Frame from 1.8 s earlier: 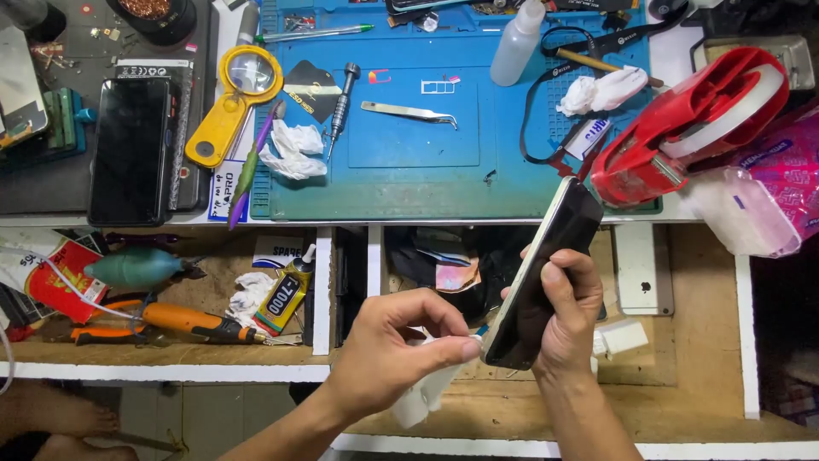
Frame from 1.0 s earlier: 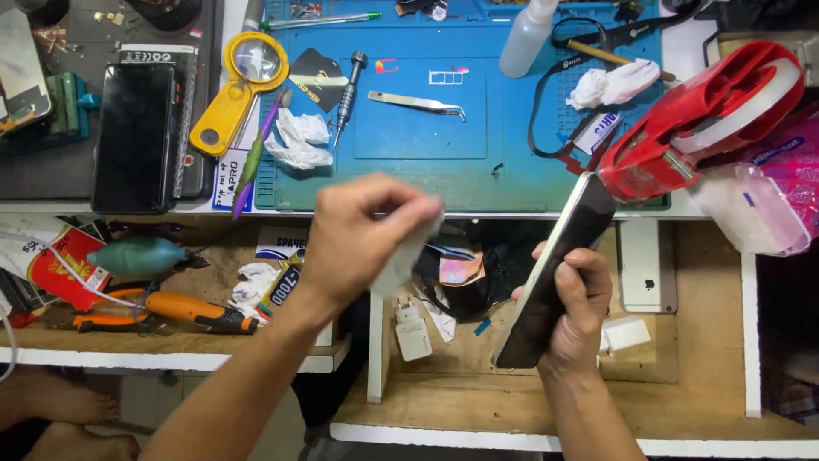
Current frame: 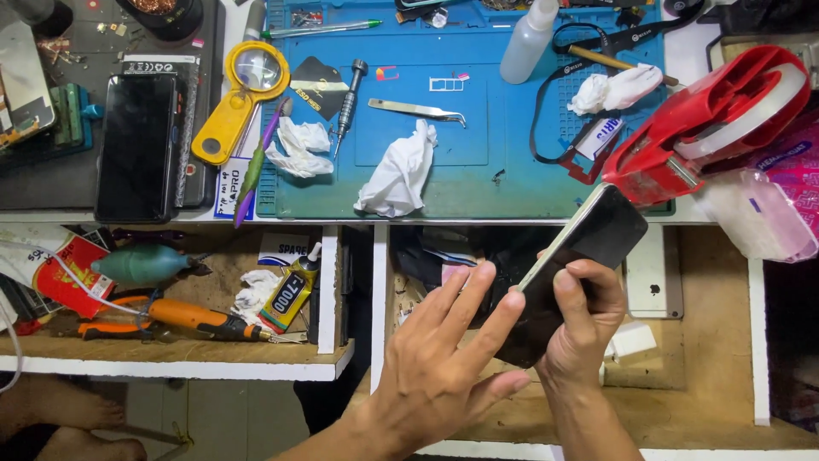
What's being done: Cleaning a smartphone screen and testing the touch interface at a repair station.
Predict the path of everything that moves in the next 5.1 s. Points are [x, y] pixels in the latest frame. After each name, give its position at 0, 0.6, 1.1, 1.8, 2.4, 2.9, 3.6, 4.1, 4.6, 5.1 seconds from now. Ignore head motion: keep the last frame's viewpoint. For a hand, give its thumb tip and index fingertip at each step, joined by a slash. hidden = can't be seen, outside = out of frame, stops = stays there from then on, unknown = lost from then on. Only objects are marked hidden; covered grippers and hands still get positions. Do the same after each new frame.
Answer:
black smartphone with silver edge: [571, 274] [572, 277] [570, 273] [563, 273] [564, 277] [547, 288] [527, 295] [528, 295] [533, 287] [529, 287]
left hand: [529, 376]/[516, 297] [506, 398]/[499, 330] [467, 429]/[467, 379] [466, 424]/[468, 386] [439, 438]/[453, 383] [483, 423]/[485, 332] [551, 357]/[523, 211] [507, 396]/[492, 280] [495, 418]/[477, 306] [512, 382]/[492, 267]
right hand: [565, 279]/[572, 275] [564, 278]/[574, 275] [577, 273]/[584, 268] [574, 270]/[582, 265] [567, 281]/[574, 276] [533, 297]/[543, 295] [509, 304]/[510, 309] [508, 298]/[513, 297] [516, 287]/[520, 282] [512, 286]/[515, 281]

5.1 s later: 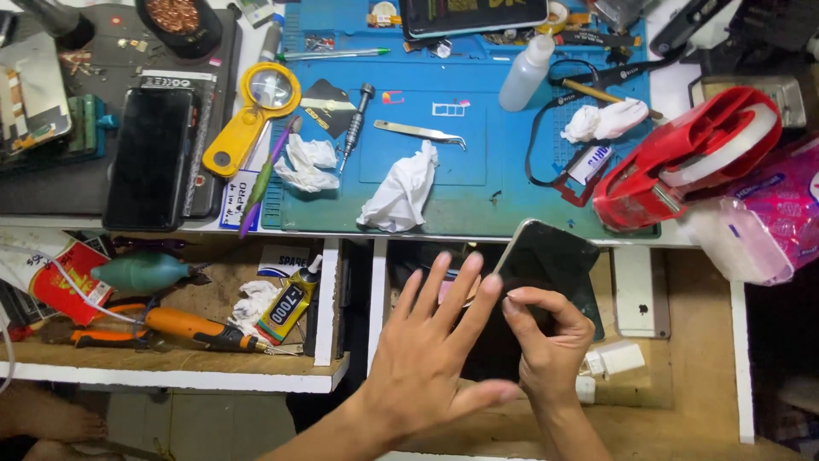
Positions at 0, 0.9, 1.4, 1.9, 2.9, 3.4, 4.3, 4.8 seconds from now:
black smartphone with silver edge: [527, 302] [512, 306] [519, 302] [514, 302] [549, 294] [547, 292] [510, 310] [507, 308]
left hand: [514, 391]/[496, 280] [535, 316]/[505, 212] [534, 332]/[511, 227] [539, 302]/[514, 197] outside/[411, 442] [484, 357]/[497, 333] [525, 322]/[499, 221] [534, 302]/[504, 200]
right hand: [511, 301]/[514, 296] [496, 311]/[496, 310] [502, 305]/[503, 304] [495, 309]/[497, 305] [551, 291]/[558, 289] [558, 287]/[563, 284] [486, 317]/[486, 319] [490, 307]/[486, 303]

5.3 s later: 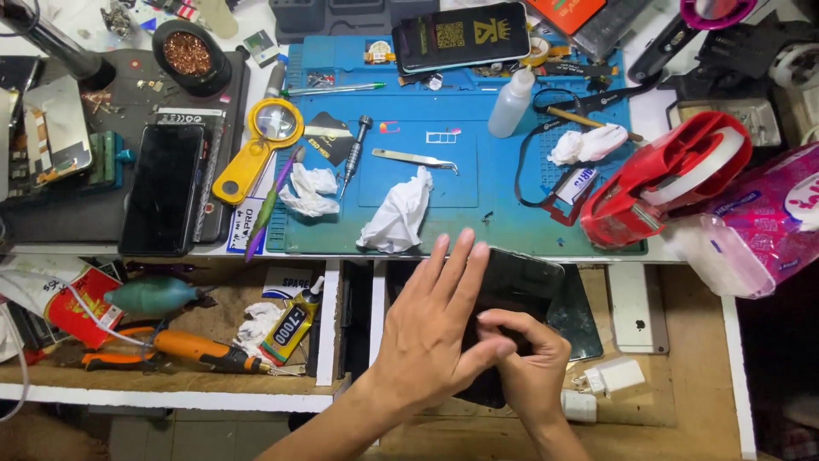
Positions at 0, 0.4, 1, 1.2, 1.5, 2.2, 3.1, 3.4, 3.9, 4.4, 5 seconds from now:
black smartphone with silver edge: [499, 325] [496, 329] [498, 337] [502, 342] [497, 345] [520, 336] [529, 325] [531, 327] [531, 321] [535, 317] [538, 313]
left hand: [512, 340]/[483, 248] [501, 349]/[474, 255] [440, 300]/[430, 252] [486, 299]/[485, 246] [479, 304]/[478, 276] [509, 378]/[507, 308] [522, 420]/[503, 319] [537, 364]/[516, 266] [539, 353]/[514, 254] [523, 350]/[500, 260] [519, 371]/[501, 285]
right hand: [483, 327]/[484, 321] [478, 330]/[476, 323] [487, 341]/[493, 339] [485, 348]/[489, 350] [476, 354]/[483, 355] [522, 336]/[528, 337] [521, 328]/[527, 328] [513, 326]/[517, 330] [512, 319]/[512, 319] [522, 316]/[525, 312] [525, 310]/[531, 305]

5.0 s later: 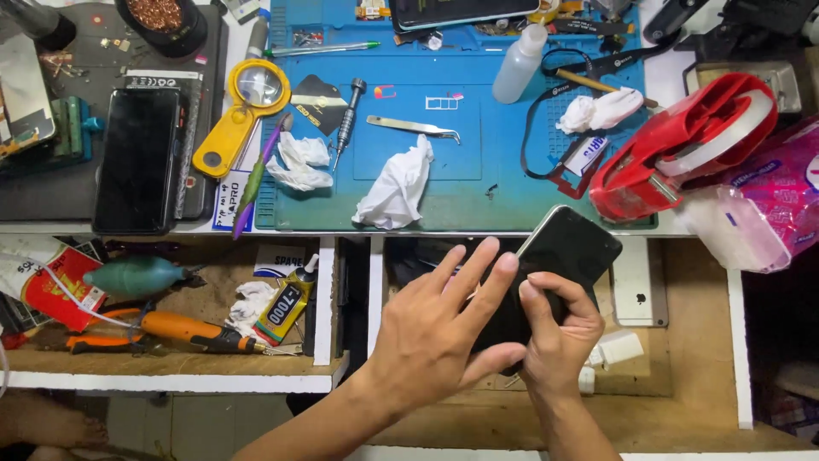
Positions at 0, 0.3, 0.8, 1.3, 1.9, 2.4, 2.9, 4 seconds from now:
black smartphone with silver edge: [543, 289] [541, 289] [545, 288] [542, 287] [544, 284] [543, 286] [541, 288] [527, 296]
left hand: [527, 350]/[510, 261] [434, 417]/[402, 400] [501, 367]/[501, 290] [509, 356]/[507, 280] [479, 373]/[474, 318] [493, 371]/[497, 297] [493, 377]/[490, 299] [523, 348]/[512, 248]
right hand: [529, 286]/[535, 281] [534, 284]/[543, 278] [532, 281]/[539, 276] [529, 277]/[535, 272] [535, 273]/[539, 265] [527, 274]/[530, 270] [522, 277]/[525, 270] [506, 287]/[506, 280]

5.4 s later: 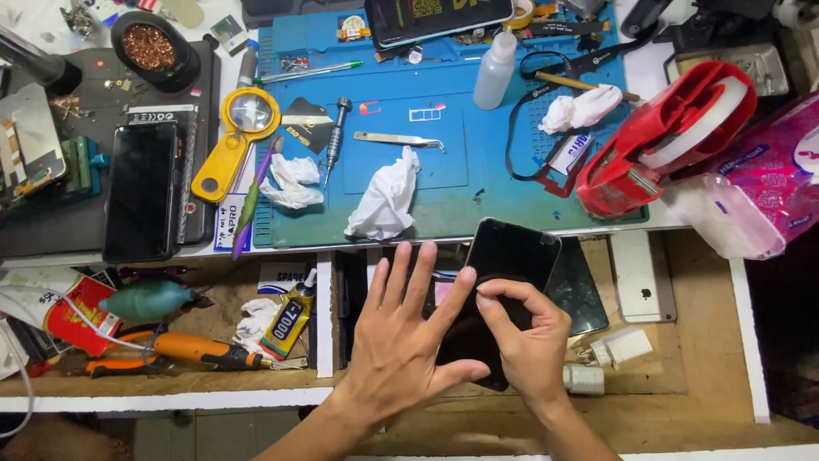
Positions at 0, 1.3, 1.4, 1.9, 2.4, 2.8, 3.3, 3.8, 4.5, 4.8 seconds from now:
black smartphone with silver edge: [496, 302] [518, 330] [514, 334] [508, 344] [445, 381] [473, 268] [503, 290] [478, 288] [467, 277] [472, 280]
left hand: [487, 372]/[472, 271] [497, 388]/[509, 278] [459, 441]/[507, 350] [464, 404]/[519, 313] [421, 335]/[458, 238] [413, 326]/[361, 223] [419, 321]/[356, 237] [524, 302]/[455, 186] [497, 270]/[443, 168] [465, 272]/[423, 157]
right hand: [485, 295]/[482, 290] [525, 315]/[532, 317] [519, 320]/[526, 318] [512, 330]/[490, 291] [440, 395]/[437, 398] [562, 339]/[498, 261] [495, 308]/[478, 270] [468, 315]/[472, 318] [489, 323]/[467, 264] [501, 321]/[448, 292]

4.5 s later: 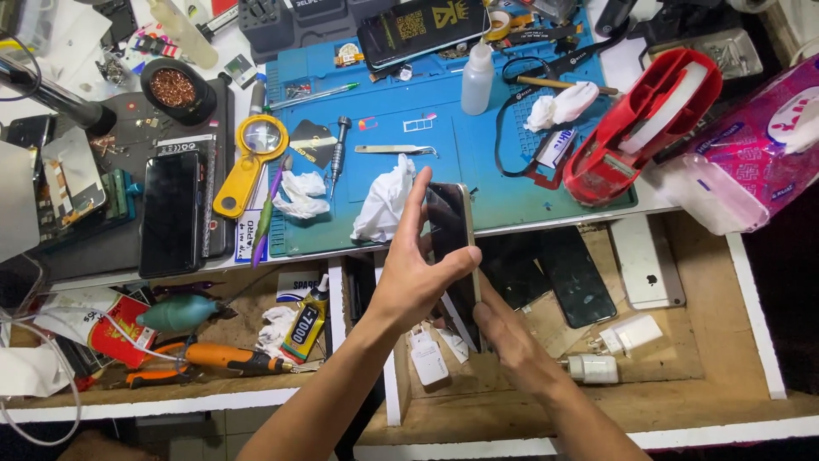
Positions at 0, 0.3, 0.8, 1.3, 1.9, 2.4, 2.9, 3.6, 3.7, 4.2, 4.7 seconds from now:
black smartphone with silver edge: [456, 262] [460, 265] [457, 304] [461, 256] [464, 311] [464, 285] [464, 281] [462, 282] [464, 282] [480, 273] [488, 272]
translucent plastic squeeze bottle: [477, 78] [477, 78] [477, 78] [477, 78] [477, 78] [477, 78] [477, 78] [477, 78] [477, 78] [477, 78] [348, 241]
left hand: [475, 249]/[427, 167] [447, 253]/[406, 159] [411, 275]/[467, 266] [429, 313]/[422, 225] [391, 269]/[451, 224] [465, 288]/[440, 194] [467, 272]/[445, 195] [457, 293]/[445, 194] [460, 284]/[439, 191] [488, 105]/[442, 31] [399, 257]/[363, 232]
right hand: [479, 303]/[459, 255] [490, 301]/[444, 283] [494, 305]/[433, 311] [581, 278]/[475, 282] [505, 325]/[425, 292] [470, 303]/[444, 304] [468, 305]/[441, 286] [453, 298]/[455, 237] [459, 303]/[455, 246] [478, 296]/[458, 277] [485, 292]/[464, 275]

